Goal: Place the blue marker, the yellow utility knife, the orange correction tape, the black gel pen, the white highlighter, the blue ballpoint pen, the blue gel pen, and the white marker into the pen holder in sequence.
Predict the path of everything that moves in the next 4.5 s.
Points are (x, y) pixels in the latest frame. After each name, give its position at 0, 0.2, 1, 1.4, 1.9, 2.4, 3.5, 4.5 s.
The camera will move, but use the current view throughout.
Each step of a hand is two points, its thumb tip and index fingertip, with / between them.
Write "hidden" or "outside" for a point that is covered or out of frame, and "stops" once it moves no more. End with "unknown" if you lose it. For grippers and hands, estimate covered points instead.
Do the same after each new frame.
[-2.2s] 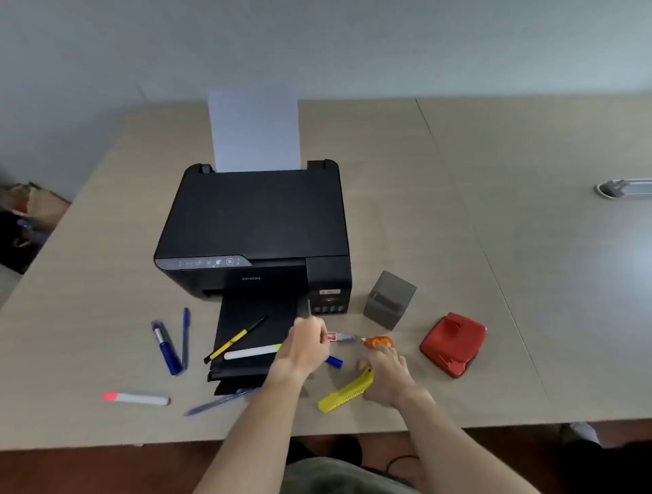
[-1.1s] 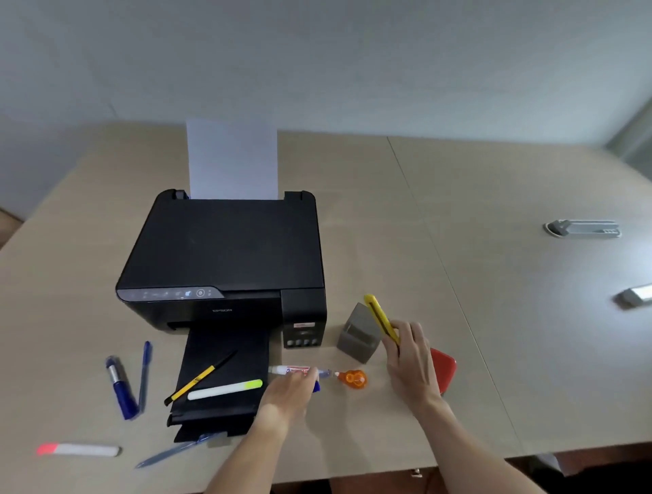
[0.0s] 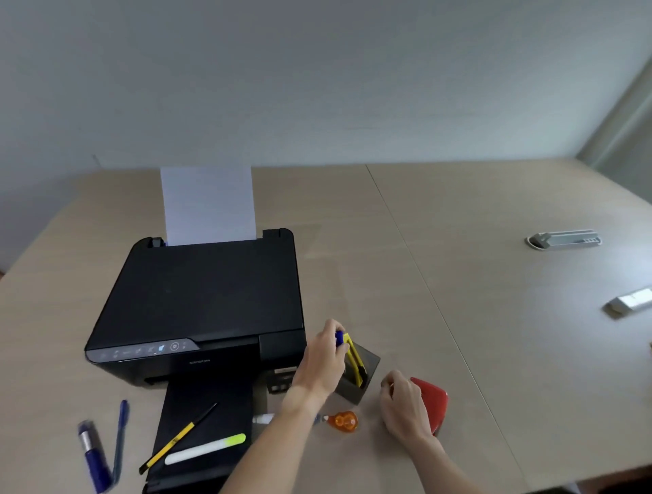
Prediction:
slim blue-capped marker: (339, 339) (338, 356) stops
orange correction tape: (342, 421) (342, 421) (352, 433) (363, 368) (360, 375) (356, 383) hidden hidden
white correction pen with red label: (267, 419) (267, 419) (294, 420) (296, 421) (324, 381) (340, 362) (335, 367) (335, 367)
yellow and black gel pen: (178, 438) (178, 438) (178, 438) (178, 438) (178, 438) (178, 438) (180, 433) (287, 385)
white highlighter with yellow-green cap: (206, 448) (206, 448) (206, 448) (206, 448) (206, 448) (206, 448) (206, 449) (345, 396)
left hand: (346, 339)/(345, 336) (338, 356)/(341, 349) (287, 429)/(290, 408) (290, 424)/(293, 413) (322, 386)/(323, 387) (341, 361)/(347, 350) (161, 455)/(164, 437) (286, 360)/(298, 345)
right hand: (388, 384)/(382, 393) (381, 404)/(376, 413) (348, 442)/(352, 423) (359, 378)/(366, 362) (363, 382)/(368, 368) (380, 396)/(376, 408) (225, 452)/(222, 440) (366, 390)/(359, 388)

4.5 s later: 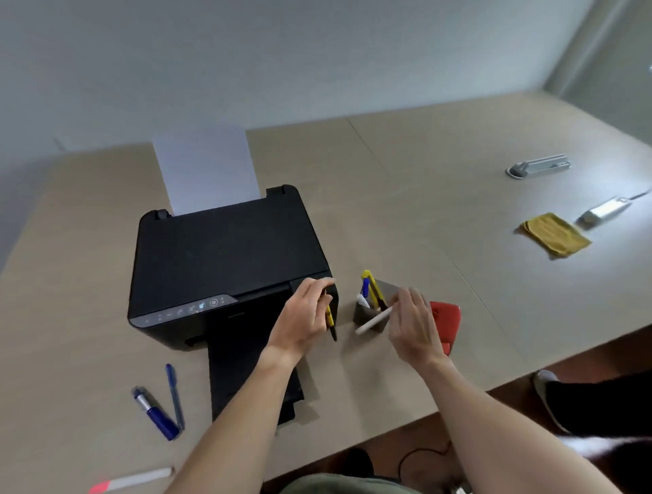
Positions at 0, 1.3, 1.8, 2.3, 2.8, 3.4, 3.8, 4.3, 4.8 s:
white highlighter with yellow-green cap: (378, 319) (390, 291) stops
thick blue marker: (155, 414) (155, 414) (155, 414) (161, 409) (135, 390) (267, 344) (347, 309) (366, 292) (377, 291)
blue ballpoint pen: (175, 396) (175, 396) (175, 396) (171, 387) (161, 374) (312, 337) (402, 293) (397, 276) (399, 292)
left hand: (326, 294)/(333, 280) (341, 291)/(341, 293) (160, 390)/(162, 402) (145, 405)/(141, 425) (119, 400)/(121, 406) (253, 354)/(254, 359) (341, 314)/(343, 308) (369, 285)/(367, 277) (371, 288)/(372, 287)
right hand: (399, 308)/(393, 307) (388, 318)/(387, 327) (244, 364)/(247, 364) (167, 400)/(180, 395) (164, 387)/(171, 385) (329, 353)/(328, 357) (426, 318)/(417, 303) (415, 277)/(409, 268) (419, 285)/(407, 268)

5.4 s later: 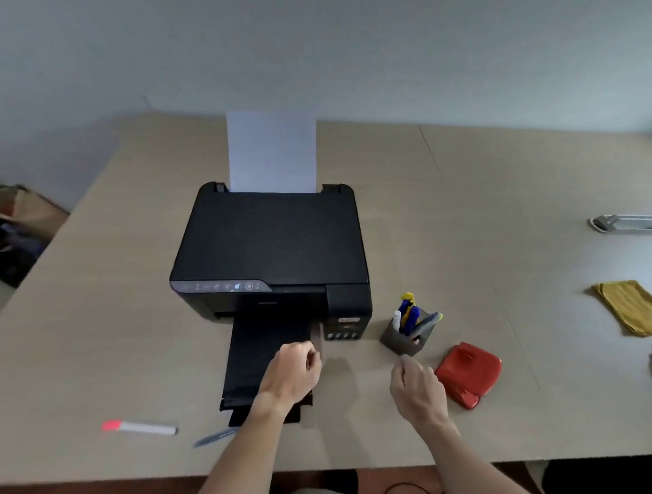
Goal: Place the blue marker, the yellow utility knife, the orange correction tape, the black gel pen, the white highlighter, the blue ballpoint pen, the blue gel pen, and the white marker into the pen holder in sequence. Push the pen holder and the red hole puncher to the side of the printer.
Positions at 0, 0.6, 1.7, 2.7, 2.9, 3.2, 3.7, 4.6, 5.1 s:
yellow utility knife: (409, 300) (409, 300) (409, 300) (409, 300) (408, 300) (407, 298) (401, 296) (404, 262) (387, 223)
white highlighter with yellow-green cap: (430, 323) (430, 323) (430, 323) (432, 321) (432, 321) (433, 320) (427, 322) (406, 289) (387, 248)
thick blue marker: (411, 320) (411, 320) (411, 320) (411, 320) (411, 320) hidden hidden (411, 277) (390, 235)
translucent blue gel pen: (218, 436) (211, 438) (307, 376) (433, 324) (433, 324) (437, 316) (431, 315) hidden hidden
white marker with pink cap: (140, 428) (137, 428) (229, 372) (409, 314) (419, 302) hidden hidden hidden hidden
gray square pen holder: (406, 334) (406, 334) (406, 334) (406, 334) (406, 334) (415, 343) (410, 329) (396, 292) (379, 252)
red hole puncher: (469, 374) (469, 374) (469, 374) (469, 374) (469, 374) (464, 372) (464, 374) (450, 343) (412, 270)
left hand: (316, 352)/(314, 367) (152, 431)/(153, 420) (234, 353)/(248, 343) (407, 294)/(412, 286) (417, 292)/(422, 288) (429, 316)/(425, 314) (430, 342)/(415, 295) (406, 277)/(404, 242) (383, 238)/(383, 222)
right hand: (401, 366)/(403, 383) (194, 436)/(209, 425) (318, 341)/(313, 330) (467, 333)/(460, 326) (478, 364)/(472, 357) (487, 396)/(483, 374) (482, 408)/(482, 376) (468, 344)/(463, 338) (414, 267)/(417, 262)

